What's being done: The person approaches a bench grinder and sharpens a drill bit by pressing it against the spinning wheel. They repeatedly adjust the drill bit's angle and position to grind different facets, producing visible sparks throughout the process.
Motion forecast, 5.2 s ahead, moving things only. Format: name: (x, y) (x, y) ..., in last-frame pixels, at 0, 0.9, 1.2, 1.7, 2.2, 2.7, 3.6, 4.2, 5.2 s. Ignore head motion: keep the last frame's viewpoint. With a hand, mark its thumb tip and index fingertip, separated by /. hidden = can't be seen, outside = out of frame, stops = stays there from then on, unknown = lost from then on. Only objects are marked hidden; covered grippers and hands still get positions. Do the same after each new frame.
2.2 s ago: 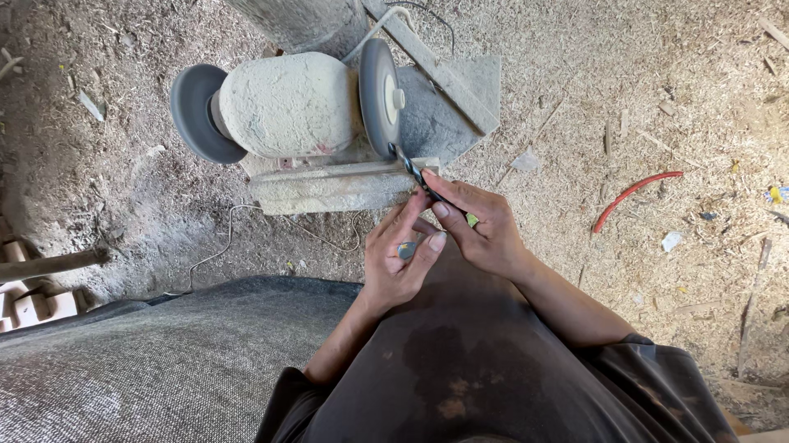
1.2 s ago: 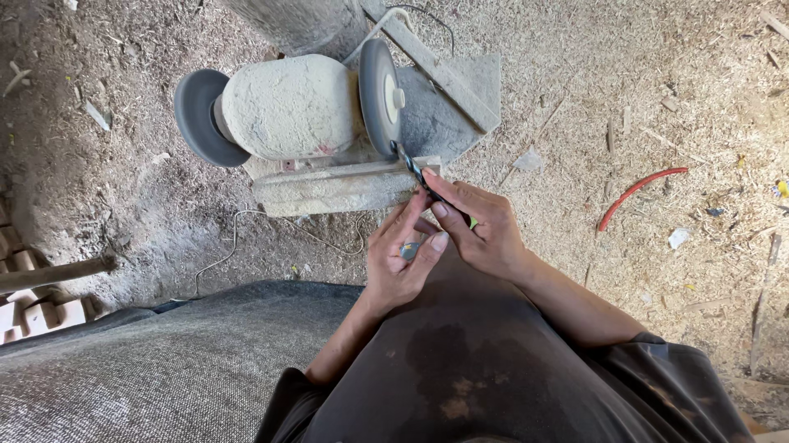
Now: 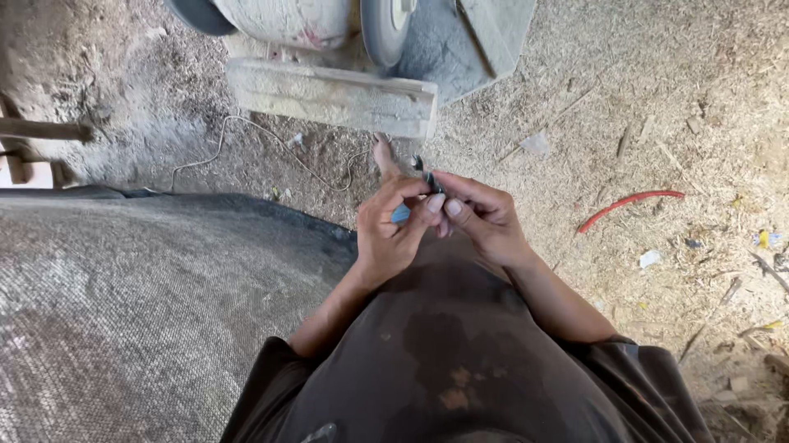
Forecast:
dark metal twist drill bit: (430, 182) (420, 126) (418, 119) (413, 115) (413, 114) (409, 113) (409, 112) (410, 114) (407, 118)
left hand: (436, 201)/(429, 190) (419, 155)/(418, 141) (417, 144)/(415, 129) (413, 138)/(408, 132) stops
right hand: (450, 209)/(435, 178) (429, 168)/(432, 123) (424, 160)/(429, 113) (418, 155)/(424, 109) (417, 156)/(418, 107) (416, 154)/(417, 103) (413, 154)/(414, 103) (415, 155)/(420, 103) (424, 162)/(423, 112)

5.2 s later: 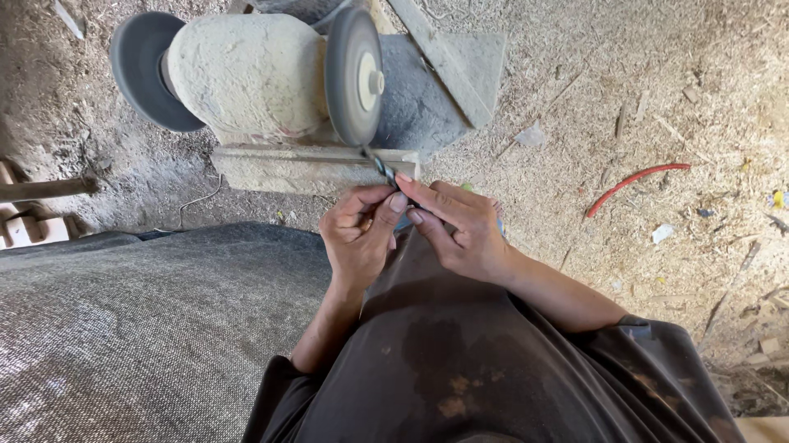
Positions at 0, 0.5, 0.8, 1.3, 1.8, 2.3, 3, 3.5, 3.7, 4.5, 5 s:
dark metal twist drill bit: (393, 180) (420, 190) (417, 186) (399, 177) (392, 173) (393, 173) (391, 174) (392, 173) (392, 174) (411, 179) (396, 175)
left hand: (400, 201)/(397, 194) (430, 213)/(420, 211) (420, 208)/(416, 204) (402, 197)/(401, 194) (393, 193)/(396, 192) (392, 194)/(394, 194) (393, 193)/(393, 192) (392, 193)/(395, 191) (395, 194)/(395, 191) (416, 204)/(410, 197) (396, 194)/(398, 196)
right hand: (416, 217)/(407, 177) (446, 220)/(427, 184) (437, 219)/(424, 178) (415, 213)/(408, 172) (408, 214)/(399, 170) (408, 214)/(397, 170) (406, 214)/(399, 169) (404, 214)/(395, 167) (412, 216)/(403, 171) (429, 217)/(421, 174) (410, 213)/(403, 170)

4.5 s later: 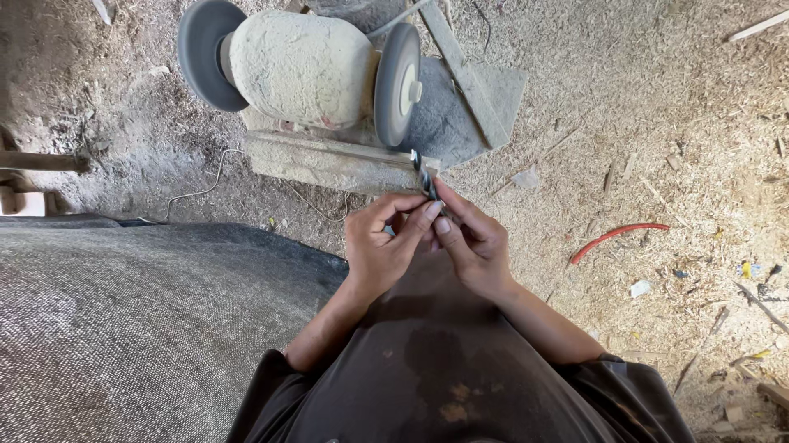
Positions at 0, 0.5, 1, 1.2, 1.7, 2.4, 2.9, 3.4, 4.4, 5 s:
dark metal twist drill bit: (429, 186) (415, 181) (415, 178) (414, 176) (414, 181) (414, 177) (414, 178) (424, 196) (415, 179) (415, 181)
left hand: (432, 208)/(427, 201) (413, 197)/(414, 200) (414, 194)/(414, 197) (413, 192)/(413, 197) (412, 196)/(410, 197) (411, 194)/(412, 195) (412, 195)/(412, 198) (431, 217)/(424, 215) (412, 194)/(413, 195) (411, 197)/(413, 197)
right hand: (439, 225)/(438, 184) (423, 218)/(424, 176) (423, 216)/(421, 174) (422, 215)/(422, 172) (422, 219)/(422, 174) (421, 219)/(421, 172) (423, 222)/(421, 177) (443, 230)/(430, 193) (422, 218)/(422, 176) (422, 221)/(421, 178)

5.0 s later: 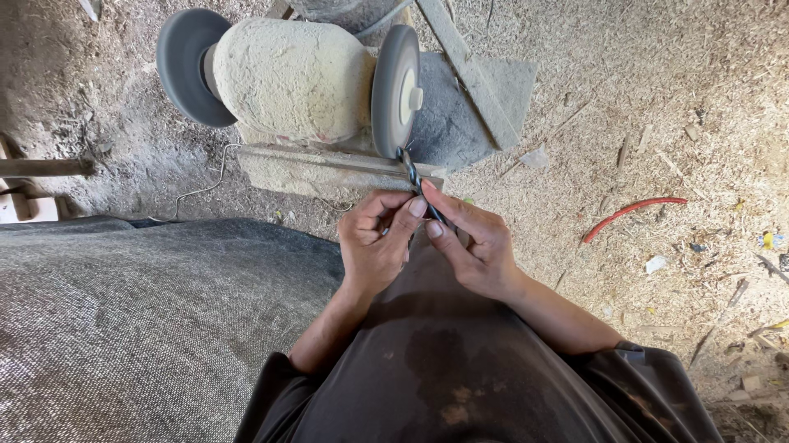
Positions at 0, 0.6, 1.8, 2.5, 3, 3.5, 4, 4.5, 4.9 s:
dark metal twist drill bit: (419, 187) (436, 206) (420, 186) (419, 193) (442, 208) (447, 219) (441, 212) (426, 191) (424, 187)
left hand: (417, 204)/(418, 203) (444, 230)/(434, 230) (417, 204)/(419, 202) (423, 210)/(422, 206) (452, 233)/(440, 224) (453, 236)/(444, 226) (444, 233)/(443, 208) (424, 210)/(425, 201) (421, 203)/(424, 203)
right hand: (428, 229)/(425, 185) (460, 238)/(445, 199) (429, 225)/(427, 182) (436, 232)/(430, 190) (465, 240)/(450, 204) (469, 242)/(459, 219) (456, 236)/(450, 203) (435, 228)/(434, 187) (433, 224)/(432, 181)

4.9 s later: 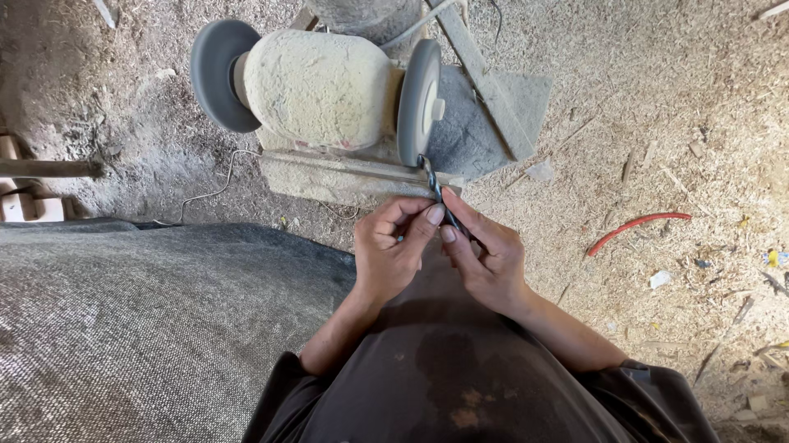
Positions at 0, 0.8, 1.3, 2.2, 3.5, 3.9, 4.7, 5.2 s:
dark metal twist drill bit: (439, 194) (433, 196) (435, 197) (438, 196) (521, 234) (579, 261) (615, 292) (613, 299)
left hand: (436, 210)/(438, 211) (431, 213)/(429, 209) (433, 210)/(432, 209) (434, 210)/(435, 207) (530, 252)/(527, 241) (600, 282)/(591, 276) (630, 315)/(622, 304) (625, 320)/(635, 310)
right hand: (447, 231)/(448, 189) (443, 233)/(440, 191) (442, 232)/(441, 188) (444, 232)/(445, 189) (535, 253)/(516, 218) (580, 272)/(568, 231) (621, 301)/(597, 263) (617, 309)/(602, 271)

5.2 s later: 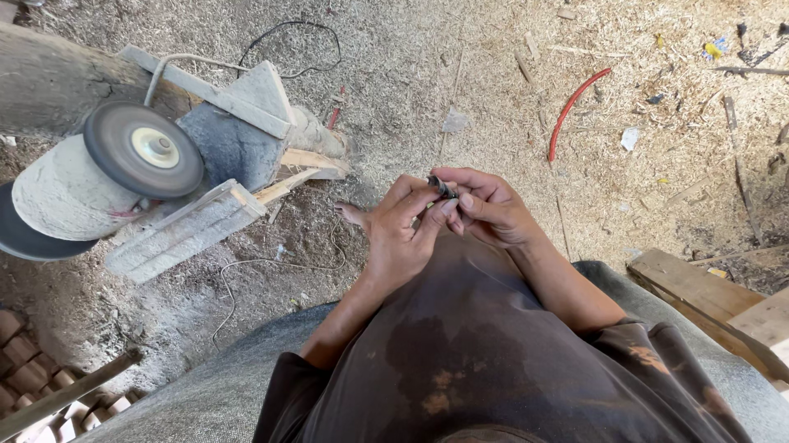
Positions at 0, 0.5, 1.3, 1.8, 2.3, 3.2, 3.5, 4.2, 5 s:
dark metal twist drill bit: (446, 192) (443, 202) (440, 214) (440, 214) (440, 210) (386, 208) (315, 226) (249, 216) (238, 213)
left hand: (451, 203)/(454, 190) (444, 213)/(451, 194) (444, 223)/(447, 196) (446, 224)/(445, 198) (444, 220)/(438, 196) (385, 220)/(385, 209) (314, 242)/(309, 225) (251, 228)/(245, 222) (243, 221)/(239, 222)
right hand: (466, 197)/(439, 174) (460, 208)/(435, 183) (456, 215)/(435, 186) (457, 216)/(433, 189) (457, 211)/(431, 189) (412, 219)/(395, 200) (351, 248)/(346, 241) (276, 249)/(272, 224) (270, 245)/(269, 224)

